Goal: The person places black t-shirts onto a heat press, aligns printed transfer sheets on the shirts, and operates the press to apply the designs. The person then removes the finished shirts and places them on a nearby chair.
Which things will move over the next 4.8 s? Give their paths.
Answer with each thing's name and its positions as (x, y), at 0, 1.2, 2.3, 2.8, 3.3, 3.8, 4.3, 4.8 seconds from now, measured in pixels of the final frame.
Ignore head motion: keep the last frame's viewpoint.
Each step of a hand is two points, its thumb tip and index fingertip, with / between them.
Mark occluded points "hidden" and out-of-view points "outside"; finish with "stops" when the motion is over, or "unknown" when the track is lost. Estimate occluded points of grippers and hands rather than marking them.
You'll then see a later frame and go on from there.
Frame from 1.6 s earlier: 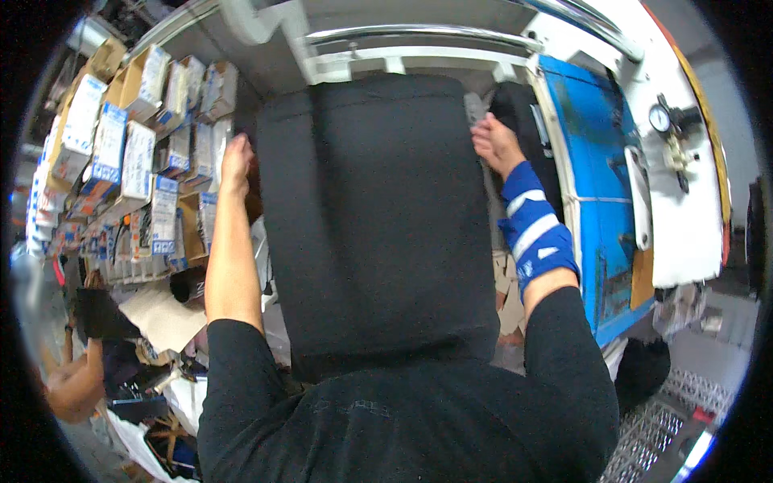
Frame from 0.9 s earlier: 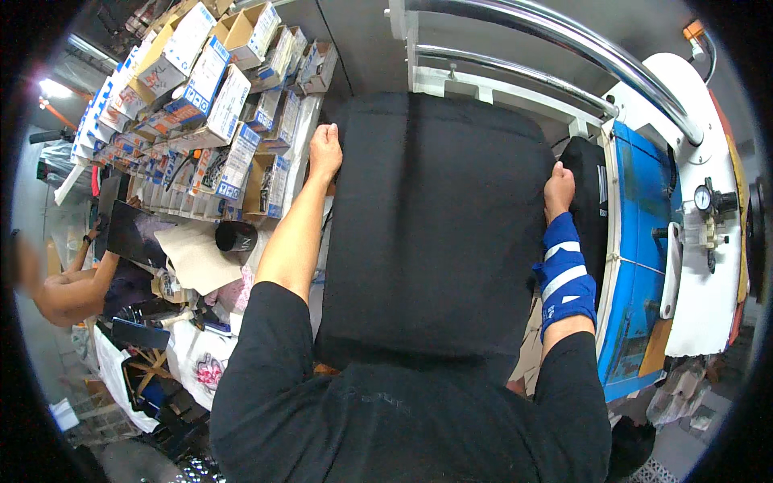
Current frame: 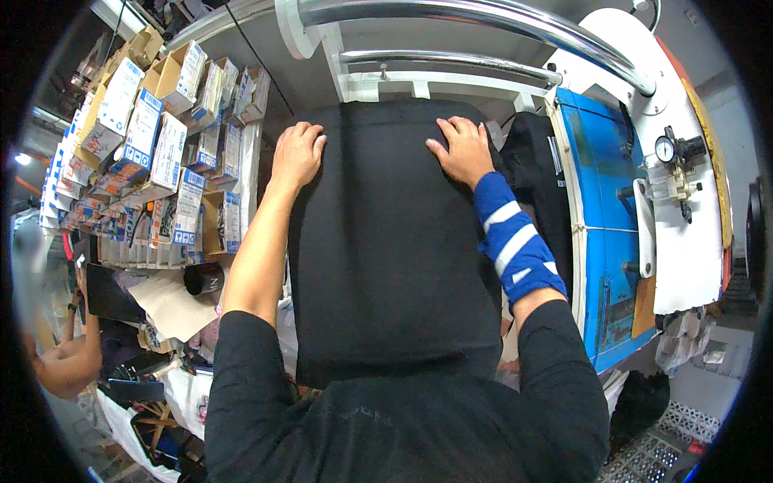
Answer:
black t-shirt: (396, 235) (392, 252) stops
transfer sheet with pink microscope print: (193, 401) (193, 401) (193, 401) outside outside outside (418, 360) (405, 271)
left hand: (320, 136)/(318, 126) (283, 324)/(291, 316) (275, 397)/(253, 396) (287, 401)/(270, 403) (255, 414)/(257, 414) outside/(203, 482) (410, 398)/(404, 387) (316, 197)/(317, 188)
right hand: (431, 141)/(440, 122) (515, 308)/(507, 301) (400, 297)/(399, 275) (392, 307)/(393, 283) (390, 312)/(390, 288) (392, 329)/(390, 311) (408, 344)/(399, 324) (468, 310)/(467, 296)

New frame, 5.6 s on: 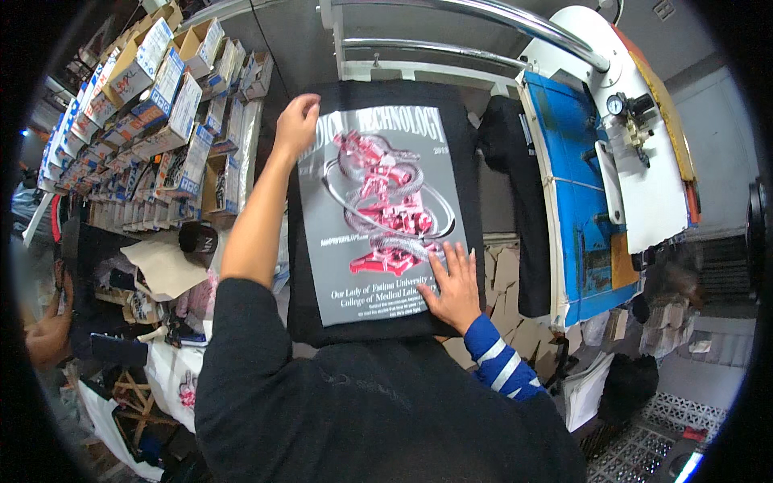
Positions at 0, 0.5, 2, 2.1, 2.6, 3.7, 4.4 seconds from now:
left hand: (315, 107)/(316, 101) (324, 281)/(323, 263) (370, 300)/(372, 287) (377, 304)/(380, 292) (340, 275)/(336, 263) (319, 272)/(317, 254) (371, 284)/(370, 279)
right hand: (421, 287)/(433, 253) (443, 265)/(449, 247) stops

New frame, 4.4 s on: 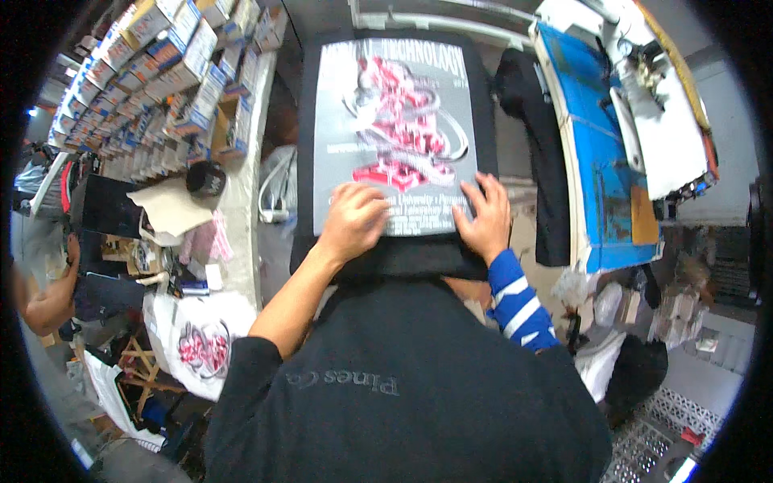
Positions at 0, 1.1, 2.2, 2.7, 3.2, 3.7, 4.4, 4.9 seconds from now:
left hand: (379, 215)/(378, 208) (361, 109)/(361, 98) (382, 53)/(386, 41) (384, 51)/(381, 46) unknown
right hand: (457, 207)/(464, 184) (458, 209)/(464, 187) (458, 217)/(464, 192) (459, 216)/(464, 191) (458, 216)/(464, 192) (458, 215)/(465, 192) (469, 210)/(474, 197) (469, 208)/(474, 195)

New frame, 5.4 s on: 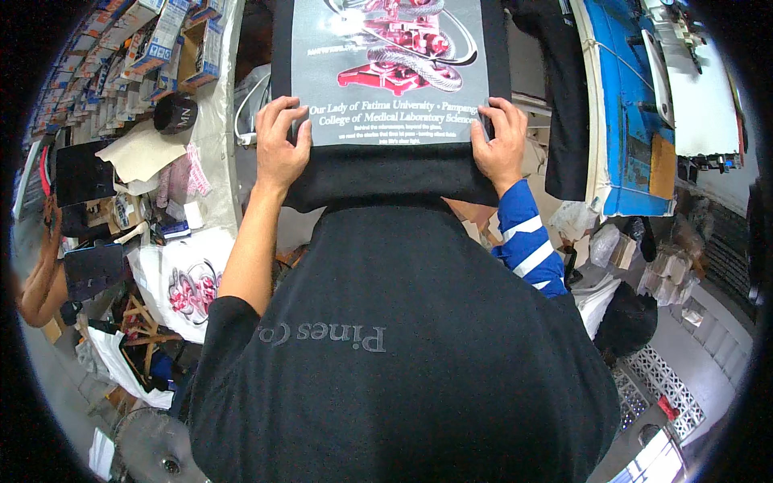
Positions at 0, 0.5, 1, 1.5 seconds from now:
left hand: (305, 119)/(304, 109) (255, 109)/(264, 106) (241, 125)/(245, 119) (253, 69)/(261, 69)
right hand: (481, 121)/(487, 108) (517, 109)/(507, 110) (526, 120)/(520, 116) (507, 54)/(500, 57)

